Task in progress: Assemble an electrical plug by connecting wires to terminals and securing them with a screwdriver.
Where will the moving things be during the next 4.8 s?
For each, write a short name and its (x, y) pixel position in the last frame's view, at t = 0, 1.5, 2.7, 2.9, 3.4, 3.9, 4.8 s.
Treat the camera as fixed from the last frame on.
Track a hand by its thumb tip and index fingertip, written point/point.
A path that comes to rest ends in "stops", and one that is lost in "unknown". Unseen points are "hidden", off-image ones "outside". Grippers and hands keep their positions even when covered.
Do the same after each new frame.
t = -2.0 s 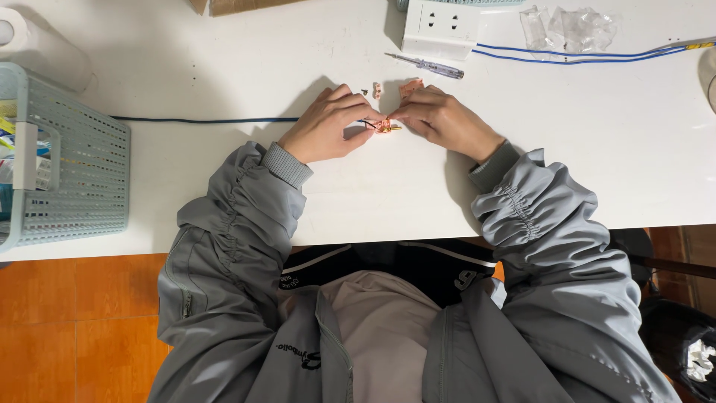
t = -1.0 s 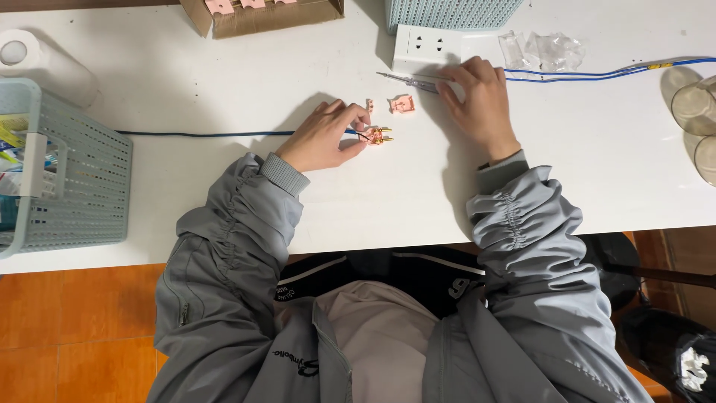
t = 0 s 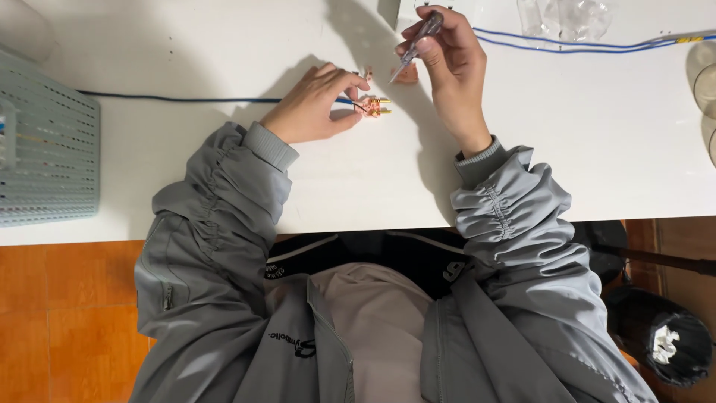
clear-handled tester screwdriver: (414, 47) (393, 69) (389, 75) stops
right hand: (424, 38)/(423, 13) (403, 64)/(390, 41) (384, 74)/(382, 49) (395, 72)/(384, 43) stops

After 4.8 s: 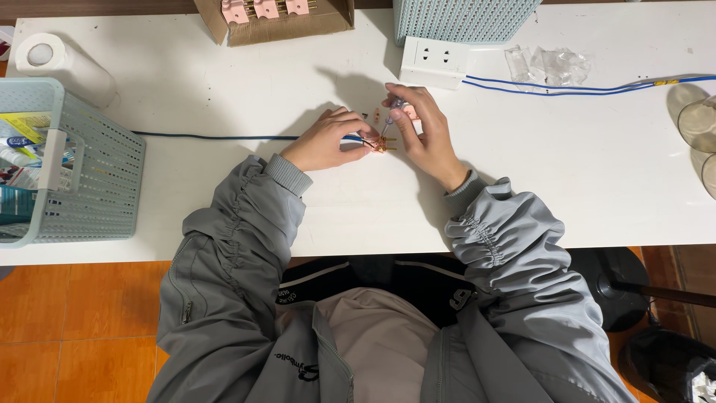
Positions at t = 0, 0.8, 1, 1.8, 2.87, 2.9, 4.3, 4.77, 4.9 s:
clear-handled tester screwdriver: (393, 114) (391, 112) (391, 114) (390, 115) (421, 100) stops
right hand: (394, 112)/(388, 87) (392, 113)/(387, 88) (390, 114)/(385, 89) (387, 112)/(388, 93) (430, 112)/(428, 97) (429, 112)/(427, 97) (388, 151)/(390, 147) (386, 147)/(388, 140) (384, 146)/(387, 140)

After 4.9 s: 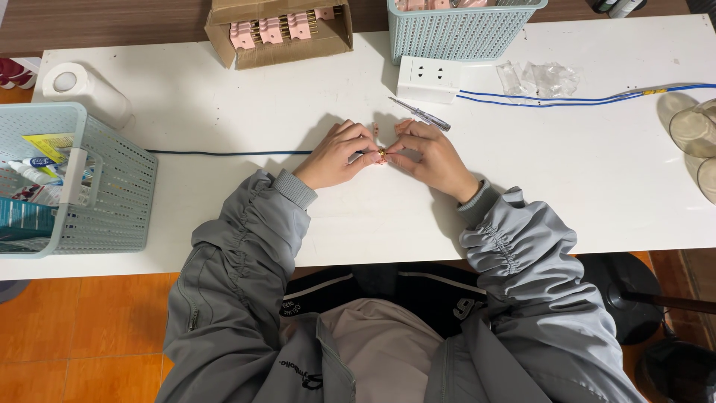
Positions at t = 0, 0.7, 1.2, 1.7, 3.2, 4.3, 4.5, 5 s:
left hand: (379, 156)/(372, 157) (378, 148)/(372, 158) (380, 149)/(376, 158) (381, 141)/(383, 145) (374, 166)/(375, 152) (374, 166)/(375, 157) (381, 161)/(380, 156) (383, 161)/(382, 154)

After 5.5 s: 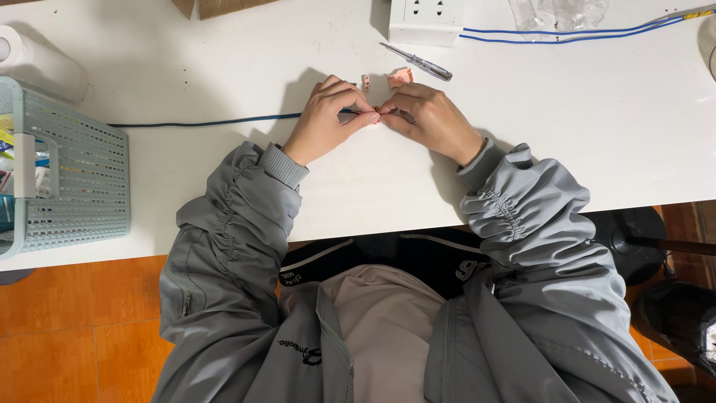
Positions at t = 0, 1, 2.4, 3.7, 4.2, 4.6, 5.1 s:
clear-handled tester screwdriver: (418, 62) (418, 62) (418, 62) (418, 62) (418, 62) (418, 62) (432, 43)
left hand: (376, 116)/(372, 114) (372, 105)/(379, 95) (370, 104)/(376, 96) (371, 122)/(369, 118) (368, 126)/(364, 124) stops
right hand: (380, 119)/(383, 112) (385, 103)/(387, 97) (386, 104)/(386, 101) (379, 121)/(379, 118) (383, 121)/(380, 119) (405, 87)/(403, 77) (438, 51)/(446, 39)

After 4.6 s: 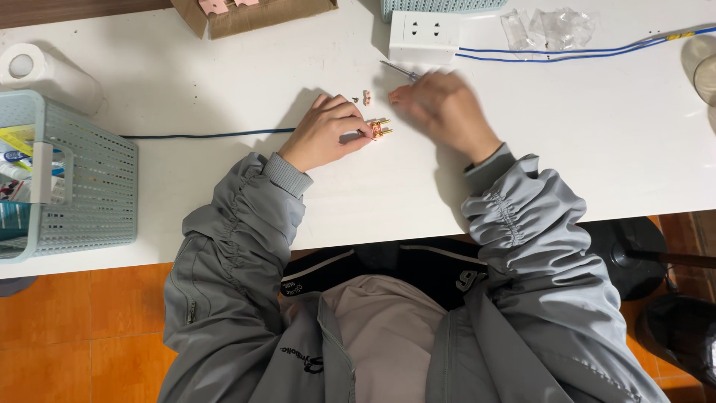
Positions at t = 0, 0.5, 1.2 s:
clear-handled tester screwdriver: (412, 75) (429, 62) (394, 96)
right hand: (405, 102)/(403, 93) (436, 69)/(443, 58) (399, 93)/(398, 73)

